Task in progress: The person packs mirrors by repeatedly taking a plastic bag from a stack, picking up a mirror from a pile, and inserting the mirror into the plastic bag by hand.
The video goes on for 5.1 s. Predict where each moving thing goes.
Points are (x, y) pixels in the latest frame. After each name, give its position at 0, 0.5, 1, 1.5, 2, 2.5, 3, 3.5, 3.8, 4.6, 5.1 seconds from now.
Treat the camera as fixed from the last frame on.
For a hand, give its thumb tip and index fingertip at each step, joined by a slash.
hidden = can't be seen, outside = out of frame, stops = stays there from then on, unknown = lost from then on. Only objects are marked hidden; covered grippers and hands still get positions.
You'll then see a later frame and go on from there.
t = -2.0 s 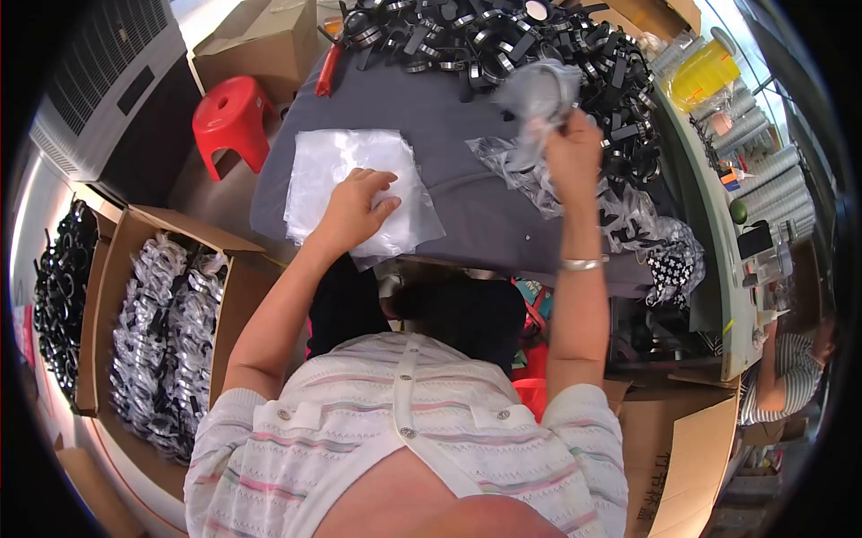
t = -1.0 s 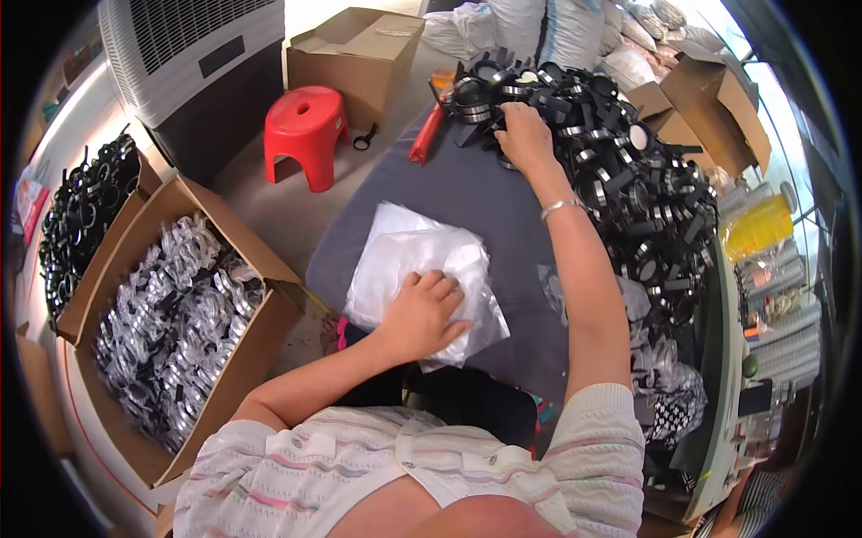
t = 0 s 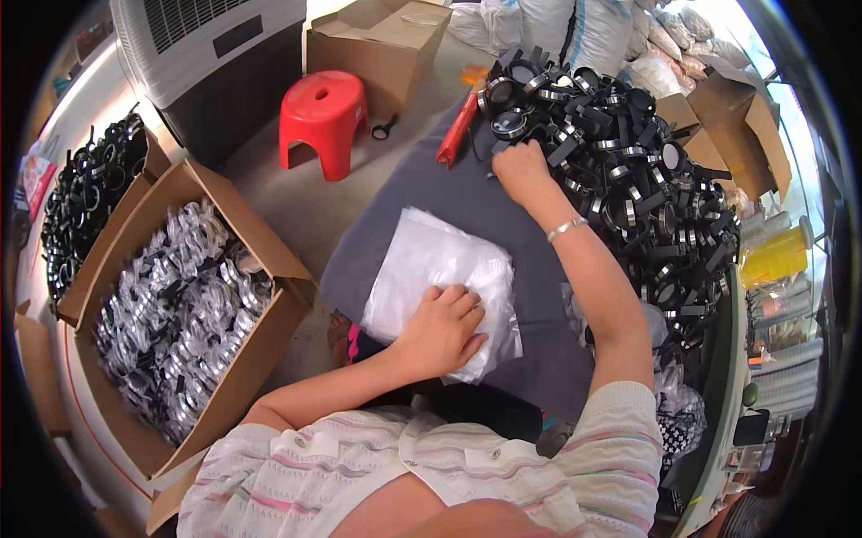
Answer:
round black-handled mirror: hidden hidden hidden hidden hidden hidden (537, 104) (764, 458) (621, 388) (553, 343) (555, 344)
round black-handled mirror: (506, 172) (531, 201) stops
left hand: (480, 340)/(482, 313) (482, 340)/(483, 313) (479, 335)/(482, 308) (480, 338)/(482, 312) (480, 341)/(484, 317) (478, 333)/(483, 303) (474, 329)/(481, 305) (485, 340)/(494, 318) (480, 356)/(487, 326) (506, 382)/(501, 361) (502, 346)/(484, 343)
right hand: (507, 172)/(507, 170) (536, 97)/(534, 86) (544, 93)/(540, 88) (561, 162)/(554, 147) (555, 210)/(544, 186) (520, 75)/(521, 73) (547, 103)/(546, 95) (755, 462)/(755, 458) (604, 405)/(618, 398) (545, 365)/(553, 352) (553, 368)/(557, 360)

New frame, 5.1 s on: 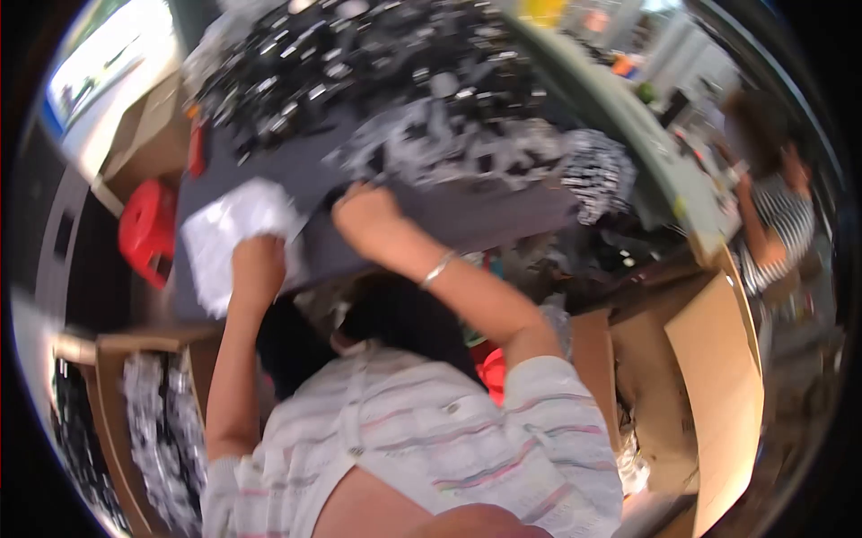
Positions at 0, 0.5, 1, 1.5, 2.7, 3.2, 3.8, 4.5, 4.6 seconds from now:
round black-handled mirror: (338, 200) (324, 188) (262, 200) (265, 197) (265, 197) (267, 196) (266, 195) (264, 195) (277, 192)
clear plastic bag: hidden (252, 231) (260, 232) (276, 247) (264, 240) stops
left hand: (283, 238)/(276, 249) (270, 239)/(265, 240) (265, 244)/(264, 243) (285, 464)/(290, 439) (275, 254)/(270, 258) (270, 251)/(263, 256) (269, 255)/(259, 262) stops
right hand: (357, 217)/(358, 209) (334, 216)/(341, 205) (278, 216)/(282, 207) (280, 211)/(284, 202) (280, 218)/(282, 208) (280, 218)/(285, 206) (281, 217)/(285, 206) (285, 217)/(280, 206) (290, 216)/(293, 205)

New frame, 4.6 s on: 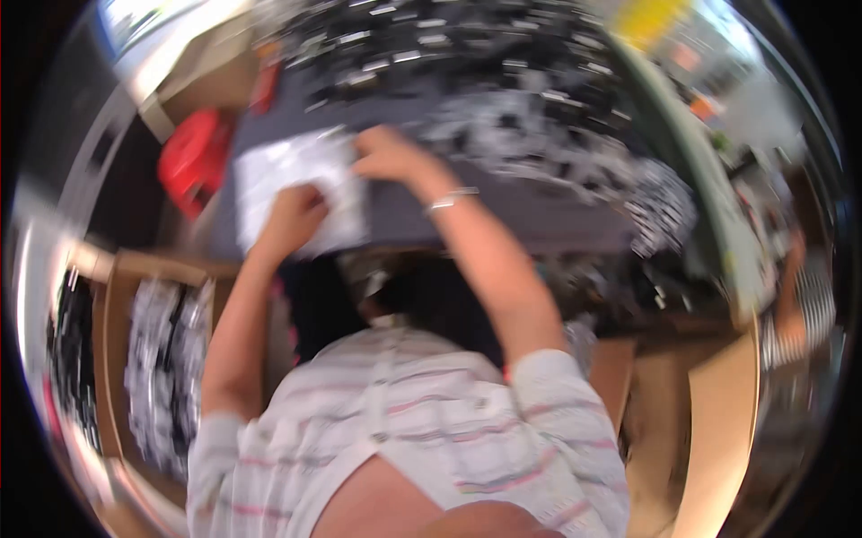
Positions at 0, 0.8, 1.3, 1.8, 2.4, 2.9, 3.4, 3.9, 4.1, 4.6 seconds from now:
round black-handled mirror: (350, 145) (353, 146) (377, 146) (585, 81) hidden hidden hidden hidden hidden hidden
clear plastic bag: (321, 195) (333, 173) (372, 156) (577, 97) hidden hidden hidden hidden hidden hidden
round black-handled mirror: (336, 85) (336, 85) (336, 85) (336, 85) (336, 85) (335, 89) (345, 117) (330, 150) (355, 143) (361, 154)
left hand: (322, 207)/(318, 207) (326, 156)/(330, 164) (393, 221)/(388, 226) (285, 176)/(288, 178) (320, 204)/(313, 203) (313, 203)/(307, 201) (311, 195)/(312, 193) (324, 191)/(316, 192) (336, 193)/(322, 196) (316, 185)/(316, 183)
right hand: (359, 172)/(363, 163) (357, 175)/(349, 156) (383, 183)/(394, 146) (592, 104)/(596, 98) (404, 64)/(408, 54) (346, 75)/(342, 67) (349, 131)/(364, 123) (338, 173)/(344, 170) (357, 161)/(364, 165) (362, 175)/(369, 175)

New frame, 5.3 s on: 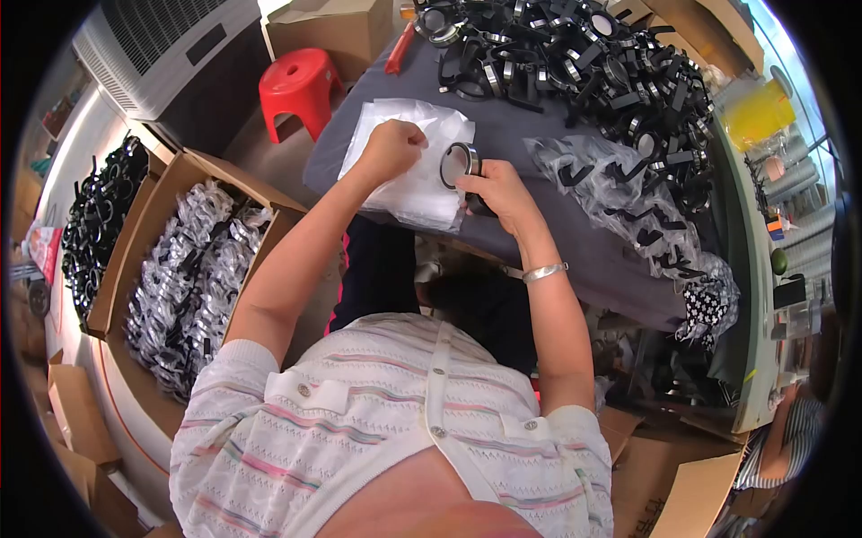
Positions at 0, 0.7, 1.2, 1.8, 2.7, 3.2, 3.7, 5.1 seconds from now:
round black-handled mirror: (459, 165) (462, 166) (463, 160) (462, 120) (642, 129) (620, 163) hidden hidden
clear plastic bag: (418, 145) (411, 144) (415, 135) (430, 135) (622, 139) (615, 167) (603, 166) (603, 166)
clear plastic bag: hidden hidden hidden hidden (481, 166) (481, 166) (487, 166) (407, 125)
left hand: (412, 150)/(420, 147) (417, 144)/(421, 144) (423, 131)/(421, 132) (424, 121)/(425, 126) (443, 169)/(441, 152) (440, 172)/(436, 160) (439, 173)/(439, 159) (424, 171)/(413, 167)
right hand: (456, 181)/(455, 185) (457, 186)/(462, 192) (460, 182)/(457, 180) (463, 145)/(456, 132) (621, 149)/(628, 140) (636, 167)/(645, 164) (498, 182)/(514, 193) (401, 97)/(408, 109)

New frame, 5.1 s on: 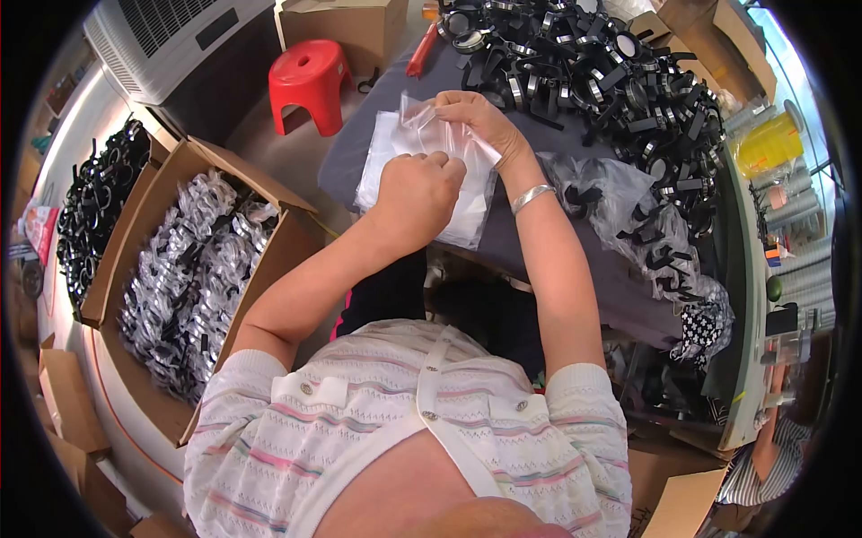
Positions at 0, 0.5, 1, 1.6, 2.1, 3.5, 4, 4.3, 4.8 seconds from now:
clear plastic bag: (444, 141) (432, 157) (436, 168) (458, 174) (459, 174) (466, 166) (474, 182) (483, 171) (521, 146)
round black-handled mirror: hidden (492, 95) (516, 115) (527, 160) (537, 160) (516, 157) (509, 162) (505, 156) (515, 136)
left hand: (454, 188)/(445, 184) (457, 184)/(438, 181) (448, 178)/(438, 178) (456, 184)/(439, 188) (448, 183)/(437, 187) (462, 154)/(458, 162) (482, 133)/(494, 155) (474, 120)/(477, 146) (517, 226)/(490, 229)
right hand: (436, 109)/(442, 122) (496, 104)/(494, 104) (510, 123)/(520, 123) (534, 178)/(535, 172) (542, 171)/(542, 169) (510, 194)/(514, 169) (511, 190)/(509, 171) (505, 187)/(501, 175) (508, 158)/(513, 142)

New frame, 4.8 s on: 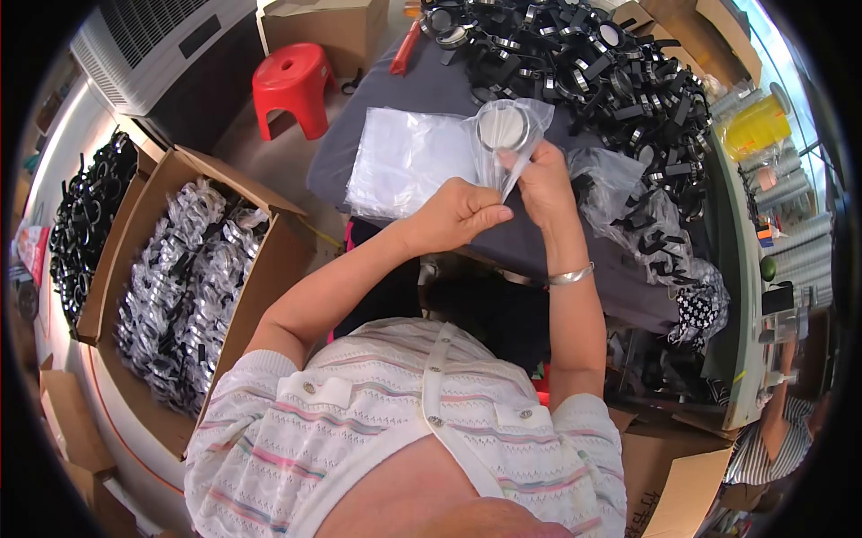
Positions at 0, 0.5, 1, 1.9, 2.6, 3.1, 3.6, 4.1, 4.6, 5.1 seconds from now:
clear plastic bag: (509, 137) (543, 145) stops
round black-handled mirror: (502, 128) (550, 149) hidden hidden hidden hidden hidden hidden hidden hidden
round black-handled mirror: (486, 93) (486, 93) (465, 78) (526, 209) (524, 213) (521, 168) (482, 158) (481, 159) (461, 129) (455, 152)
clear plastic bag: hidden hidden hidden (446, 182) (422, 172) (423, 156) (417, 150) (413, 149) (422, 143) (428, 148)
left hand: (509, 216)/(483, 220) (457, 173)/(444, 172) (453, 173)/(441, 173) (448, 489)/(464, 478) (464, 168)/(454, 167) (460, 163)/(449, 170) (456, 160)/(444, 162) (452, 159)/(444, 161) (453, 158)/(455, 135) (433, 125)/(426, 128)
right hand: (497, 150)/(501, 133) (543, 156)/(543, 150) (478, 89)/(482, 90) (526, 215)/(534, 204) (540, 230)/(534, 208) (517, 199)/(518, 192) (474, 177)/(479, 179) (475, 179)/(478, 180) (469, 151)/(460, 140) (460, 179)/(458, 171)

